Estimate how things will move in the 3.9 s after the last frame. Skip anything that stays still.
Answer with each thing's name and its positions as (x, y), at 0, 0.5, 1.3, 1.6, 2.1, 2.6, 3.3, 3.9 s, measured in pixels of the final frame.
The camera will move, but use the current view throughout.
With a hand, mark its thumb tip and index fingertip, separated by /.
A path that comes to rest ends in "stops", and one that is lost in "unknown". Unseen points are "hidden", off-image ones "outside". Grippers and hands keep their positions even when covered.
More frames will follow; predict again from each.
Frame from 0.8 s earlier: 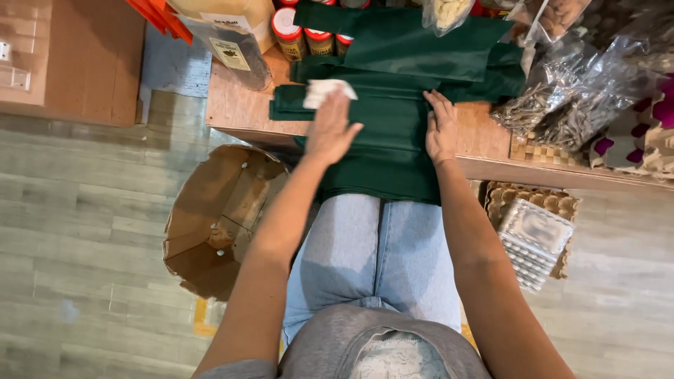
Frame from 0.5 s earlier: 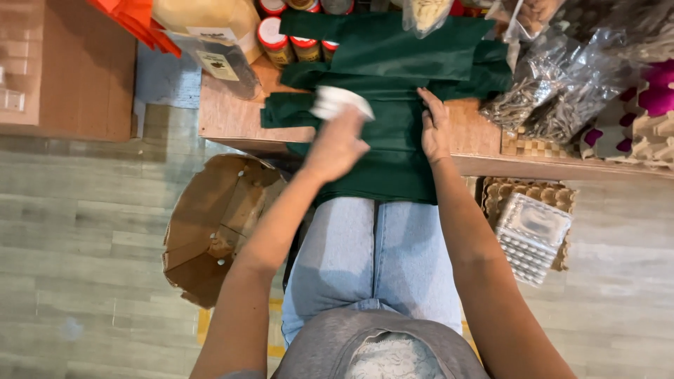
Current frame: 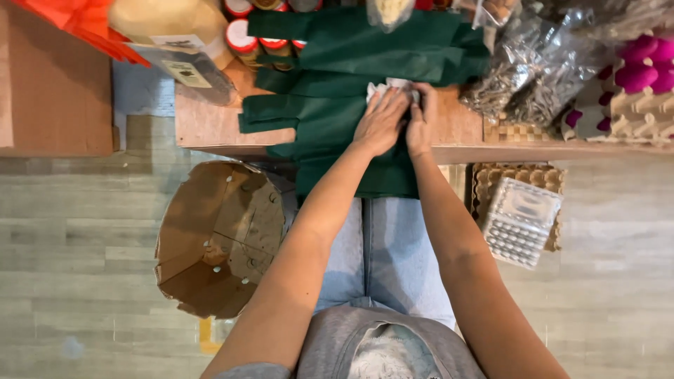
white wiping cloth: (390, 92) (320, 123) (304, 152) (328, 144) (293, 178) (325, 144) (424, 143) (397, 174)
left hand: (404, 123)/(409, 101) (319, 151)/(337, 138) (289, 163)/(309, 159) (325, 162)/(343, 150) (290, 204)/(298, 187) (314, 172)/(322, 148) (345, 175)/(343, 166) (354, 202)/(352, 189)
right hand: (414, 101)/(415, 81) (402, 97)/(402, 89) (400, 100)/(399, 90) (397, 100)/(396, 90) (395, 101)/(394, 92) (336, 146)/(331, 137) (428, 153)/(422, 152) (404, 185)/(399, 176)

